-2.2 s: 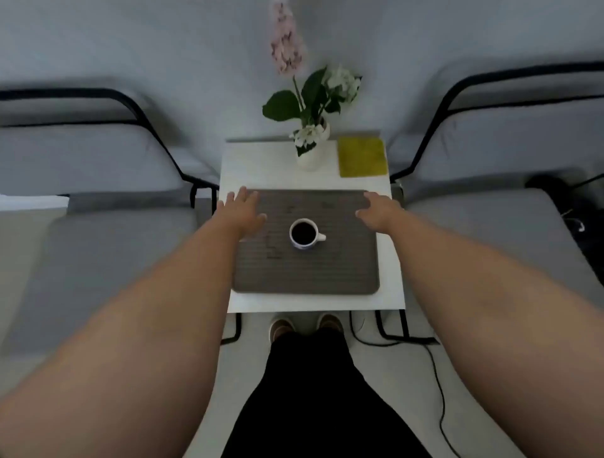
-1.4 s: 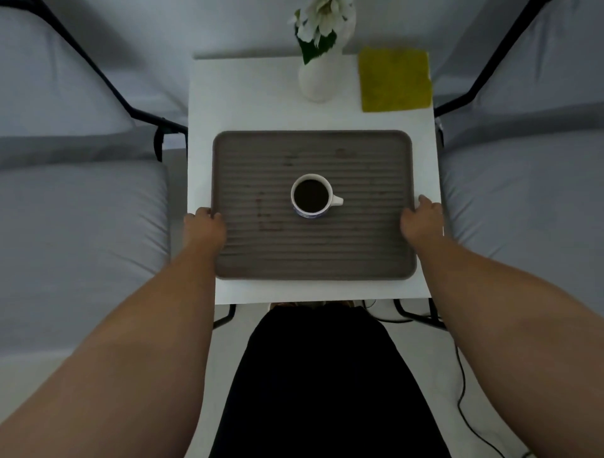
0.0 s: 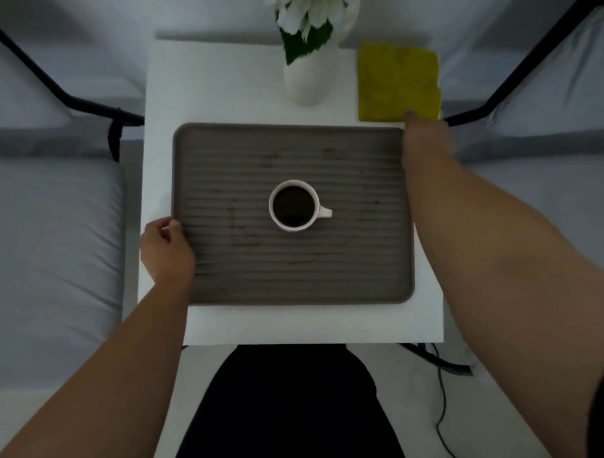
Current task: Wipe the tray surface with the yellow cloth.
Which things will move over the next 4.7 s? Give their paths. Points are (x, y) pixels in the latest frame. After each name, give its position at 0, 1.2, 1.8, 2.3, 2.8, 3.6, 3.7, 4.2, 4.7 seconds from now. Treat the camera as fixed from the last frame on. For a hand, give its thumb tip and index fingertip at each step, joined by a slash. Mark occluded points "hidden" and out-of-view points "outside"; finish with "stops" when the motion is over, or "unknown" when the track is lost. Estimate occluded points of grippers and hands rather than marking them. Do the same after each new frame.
yellow cloth: (398, 82) (370, 159) (378, 163) (377, 181) (377, 192) (361, 160) (336, 162) (356, 187) (355, 218)
left hand: (170, 222)/(169, 221) (172, 232)/(147, 199) (168, 230)/(166, 202) stops
right hand: (407, 114)/(419, 126) (375, 171)/(357, 155) (373, 176)/(363, 156) (373, 189)/(369, 171) (370, 204)/(367, 184) (361, 176)/(350, 155) (336, 176)/(322, 160) (353, 202)/(350, 177) (337, 223)/(350, 212)

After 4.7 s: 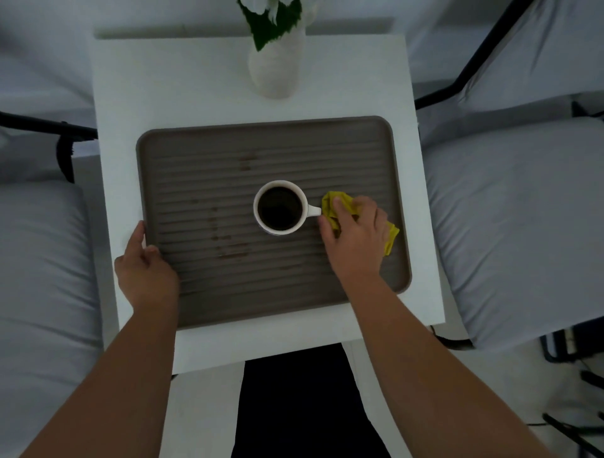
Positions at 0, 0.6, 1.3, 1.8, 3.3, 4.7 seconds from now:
yellow cloth: (343, 210) (361, 225) (291, 273) (284, 275) (320, 216) (332, 243)
left hand: (144, 252)/(138, 223) (141, 253)/(133, 223) (277, 313)/(242, 267) (278, 311)/(247, 264) stops
right hand: (327, 218)/(337, 205) (359, 225)/(363, 208) (295, 280)/(289, 262) (289, 283)/(281, 266) (318, 222)/(316, 207) (326, 250)/(327, 223)

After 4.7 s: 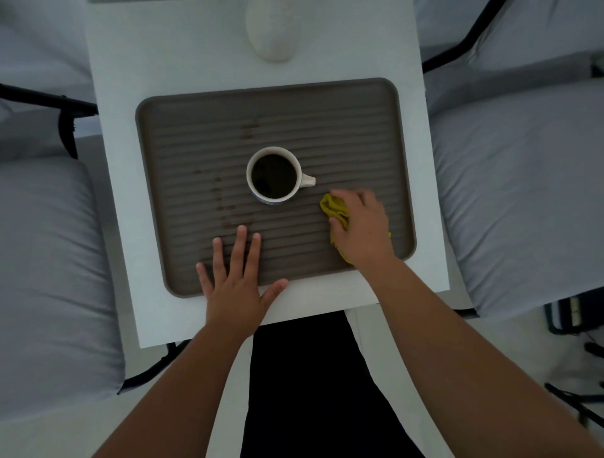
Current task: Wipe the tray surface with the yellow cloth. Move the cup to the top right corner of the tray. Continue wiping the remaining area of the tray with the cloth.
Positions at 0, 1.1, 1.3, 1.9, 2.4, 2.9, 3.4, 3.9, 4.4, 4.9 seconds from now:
yellow cloth: (336, 210) (318, 173) (323, 175) (372, 196) (372, 196) (372, 196) (372, 196) (342, 189) (266, 192) (204, 210)
blue and white cup: (274, 176) (275, 175) (275, 174) (274, 171) (300, 128) (354, 107) (362, 118) stops
left hand: (284, 277)/(253, 233) (287, 200)/(248, 159) (288, 199)/(249, 158) (287, 197)/(249, 156) (312, 158)/(277, 109) (366, 132)/(333, 85) (359, 145)/(329, 99) (216, 222)/(210, 202) (201, 250)/(155, 221) (194, 254)/(157, 221)
right hand: (331, 219)/(331, 192) (319, 171)/(308, 159) (323, 175)/(312, 167) (309, 182)/(308, 176) (336, 143)/(332, 135) (388, 121)/(384, 110) (395, 133)/(402, 110) (334, 203)/(338, 181) (270, 218)/(266, 191) (232, 223)/(208, 210)

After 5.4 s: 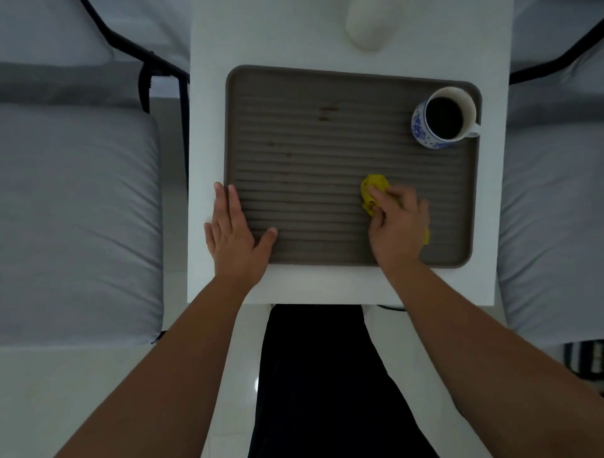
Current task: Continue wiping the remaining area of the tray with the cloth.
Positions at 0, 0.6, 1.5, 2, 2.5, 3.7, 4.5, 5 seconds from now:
yellow cloth: (377, 195) (333, 208) (339, 212) (298, 208) (367, 176) (439, 176) (265, 167) (346, 156)
left hand: (273, 227)/(229, 185) (296, 262)/(227, 188) stops
right hand: (382, 213)/(371, 190) (355, 222)/(330, 207) (359, 233)/(338, 214) (320, 229)/(297, 207) (368, 200)/(363, 170) (444, 203)/(437, 168) (266, 177)/(249, 153) (348, 177)/(343, 152)

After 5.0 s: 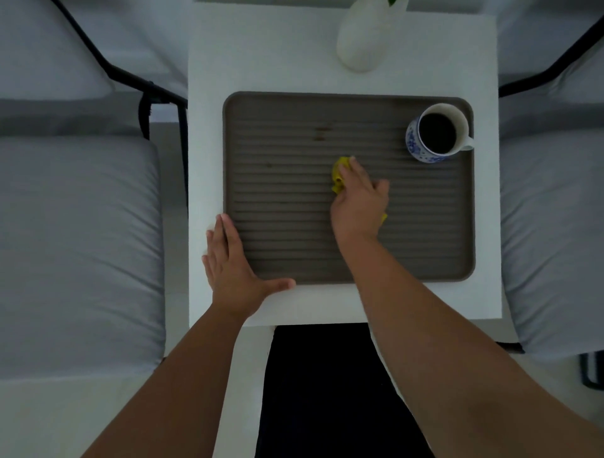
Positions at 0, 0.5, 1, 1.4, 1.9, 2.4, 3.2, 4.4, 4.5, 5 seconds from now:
yellow cloth: (343, 175) (309, 172) (248, 178) (313, 187) (319, 197) (260, 205) (321, 211) (268, 139) (266, 136) (265, 127)
left hand: (298, 280)/(224, 213) (297, 278)/(223, 214) (297, 279)/(222, 215) (296, 277)/(222, 215) (296, 277)/(223, 215) (298, 277)/(224, 215) (297, 279)/(223, 215) (300, 225)/(233, 167) stops
right hand: (346, 194)/(340, 170) (322, 193)/(307, 162) (261, 187)/(250, 172) (323, 206)/(312, 185) (334, 219)/(317, 201) (282, 225)/(263, 203) (331, 202)/(317, 181) (279, 147)/(266, 129) (282, 147)/(263, 129) (275, 142)/(262, 120)

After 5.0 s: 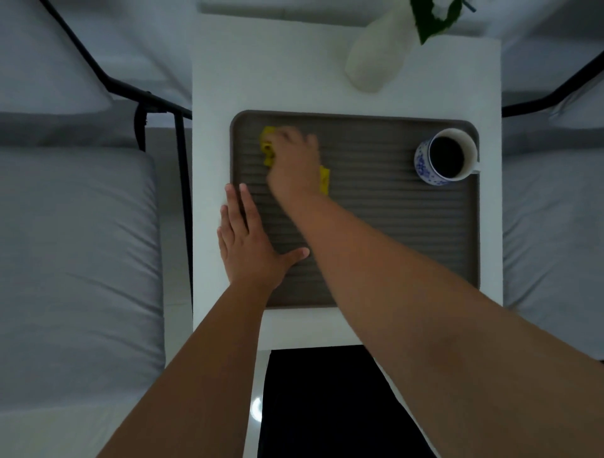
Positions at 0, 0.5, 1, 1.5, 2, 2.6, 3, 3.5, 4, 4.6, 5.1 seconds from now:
yellow cloth: (273, 146) (357, 165) (284, 182) (299, 195) (351, 258) (247, 264) (357, 286) (266, 291) (404, 278) (270, 254) (442, 224)
left hand: (309, 244)/(241, 187) (309, 246)/(236, 185) (309, 247)/(237, 186) (235, 250)/(196, 202) (223, 276)/(222, 240) (228, 274)/(229, 259) (229, 275)/(230, 263) (228, 273)/(231, 268) (226, 275)/(228, 267) stops
right hand: (283, 162)/(270, 138) (369, 191)/(359, 165) (307, 195)/(280, 180) (311, 215)/(297, 193) (360, 260)/(347, 241) (264, 285)/(241, 260) (369, 284)/(351, 289) (277, 301)/(255, 304) (426, 290)/(401, 275) (269, 266)/(245, 243) (444, 240)/(441, 213)

